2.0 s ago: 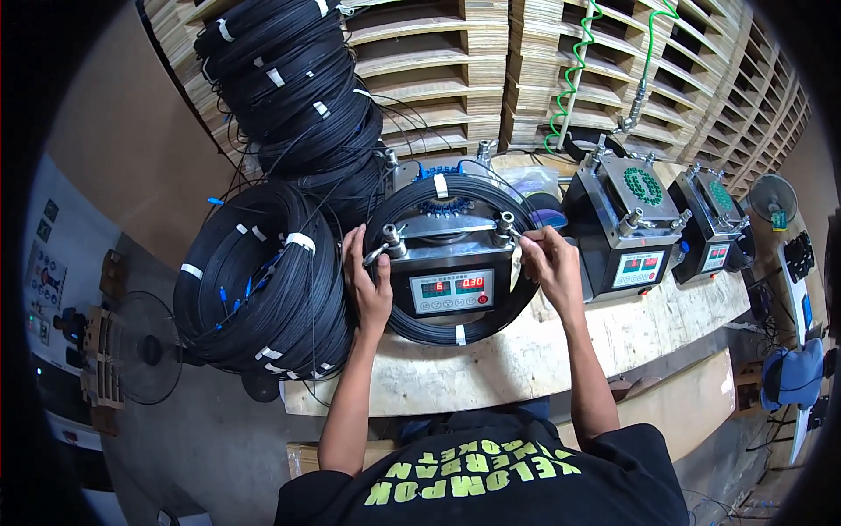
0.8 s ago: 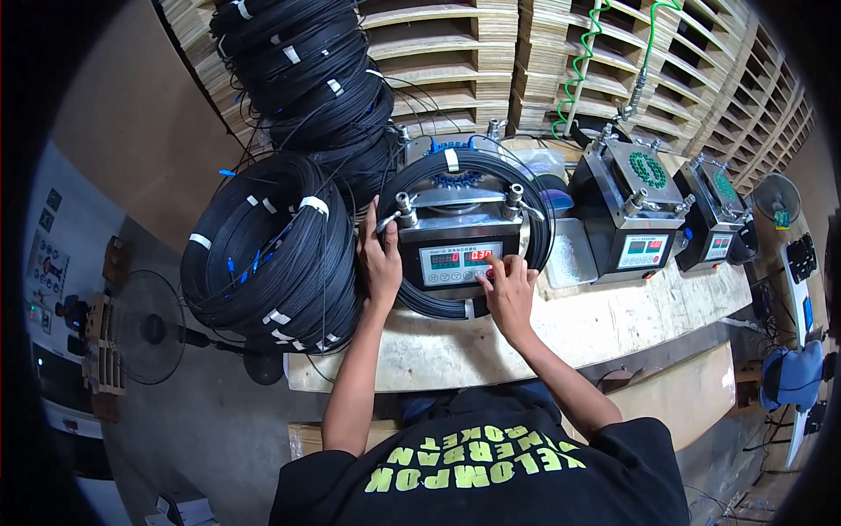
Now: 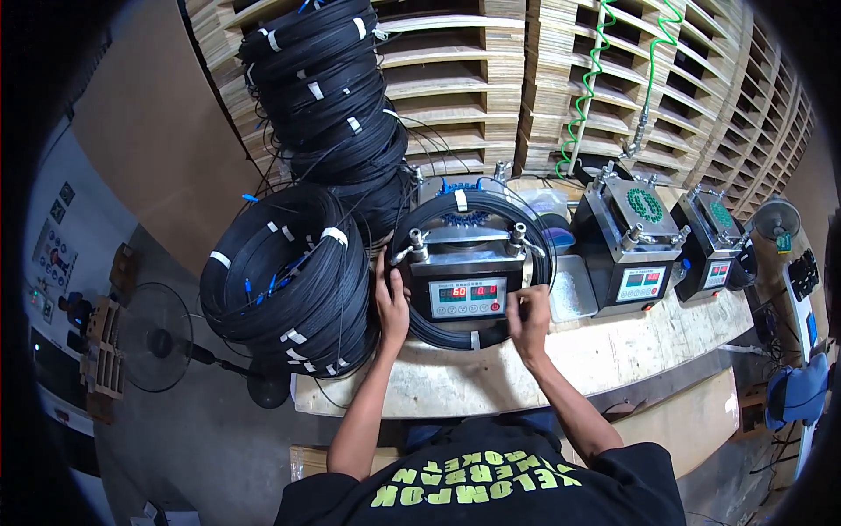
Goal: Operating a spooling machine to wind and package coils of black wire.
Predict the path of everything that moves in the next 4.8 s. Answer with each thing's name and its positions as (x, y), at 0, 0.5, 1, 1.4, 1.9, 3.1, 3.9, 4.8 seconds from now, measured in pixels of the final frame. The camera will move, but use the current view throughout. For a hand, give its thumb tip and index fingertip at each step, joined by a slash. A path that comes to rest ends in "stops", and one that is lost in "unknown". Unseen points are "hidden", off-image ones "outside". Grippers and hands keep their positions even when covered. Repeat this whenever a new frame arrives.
left hand: (400, 268)/(389, 247) (396, 264)/(390, 244) (417, 273)/(390, 256) (402, 253)/(395, 250) (436, 241)/(425, 221) (424, 134)/(402, 146) (420, 155)/(413, 163) (408, 153)/(414, 179)
right hand: (516, 295)/(522, 291) (561, 239)/(550, 251) (554, 239)/(556, 233) (536, 242)/(542, 235) (554, 220)/(556, 217) (513, 159)/(512, 157) (499, 158)/(500, 167) (509, 156)/(511, 162)

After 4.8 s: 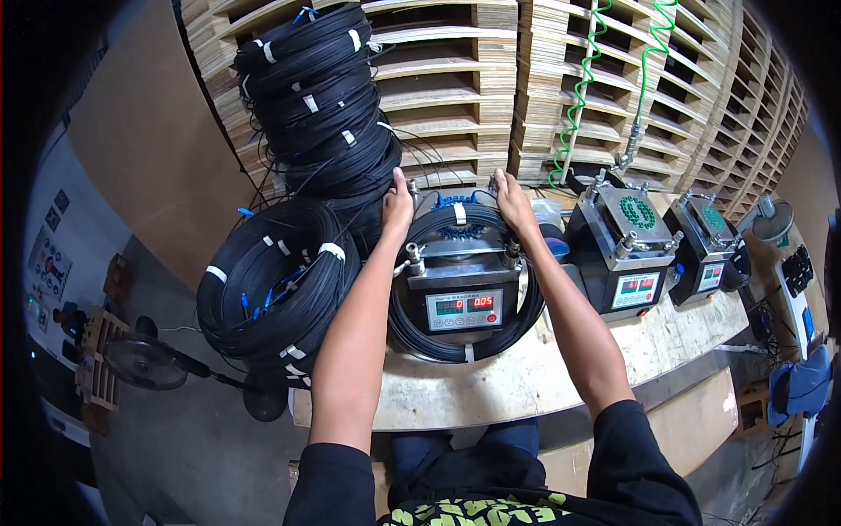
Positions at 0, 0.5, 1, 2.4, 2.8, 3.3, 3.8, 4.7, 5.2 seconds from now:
left hand: (404, 167)/(410, 193) (409, 166)/(409, 188) (418, 173)/(403, 176) (419, 170)/(396, 175) (416, 171)/(403, 177) (419, 174)/(405, 178) (425, 174)/(389, 176) (418, 171)/(397, 176) (414, 171)/(397, 177)
right hand: (503, 170)/(506, 175) (505, 167)/(511, 166) (483, 170)/(497, 161) (489, 174)/(502, 164) (489, 176)/(508, 167) (494, 171)/(508, 166) (491, 172)/(505, 165) (502, 166)/(507, 165) (502, 167)/(509, 161)

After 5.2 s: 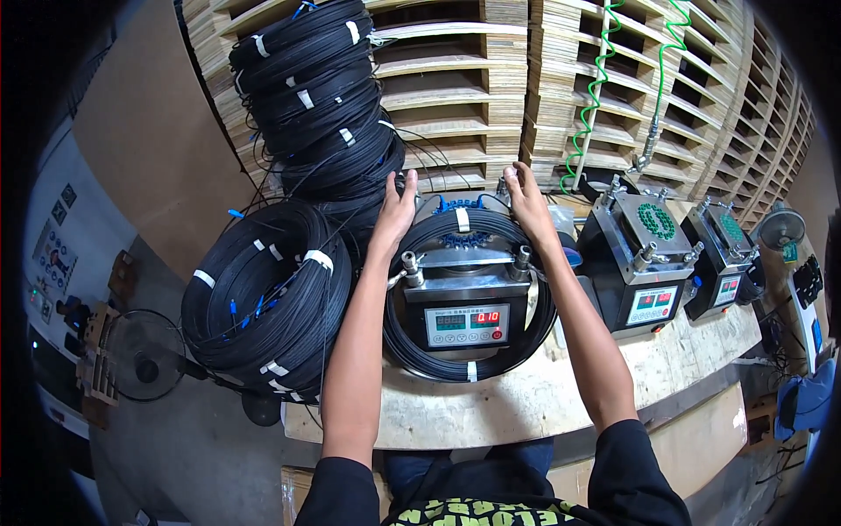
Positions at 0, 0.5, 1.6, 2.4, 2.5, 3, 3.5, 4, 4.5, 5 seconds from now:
left hand: (414, 172)/(396, 178) (414, 174)/(407, 186) (414, 175)/(406, 187) (414, 173)/(409, 187) (413, 173)/(414, 188) (416, 170)/(409, 181) (418, 171)/(403, 178) (418, 172)/(406, 179) (419, 172)/(402, 177) (415, 173)/(408, 184)

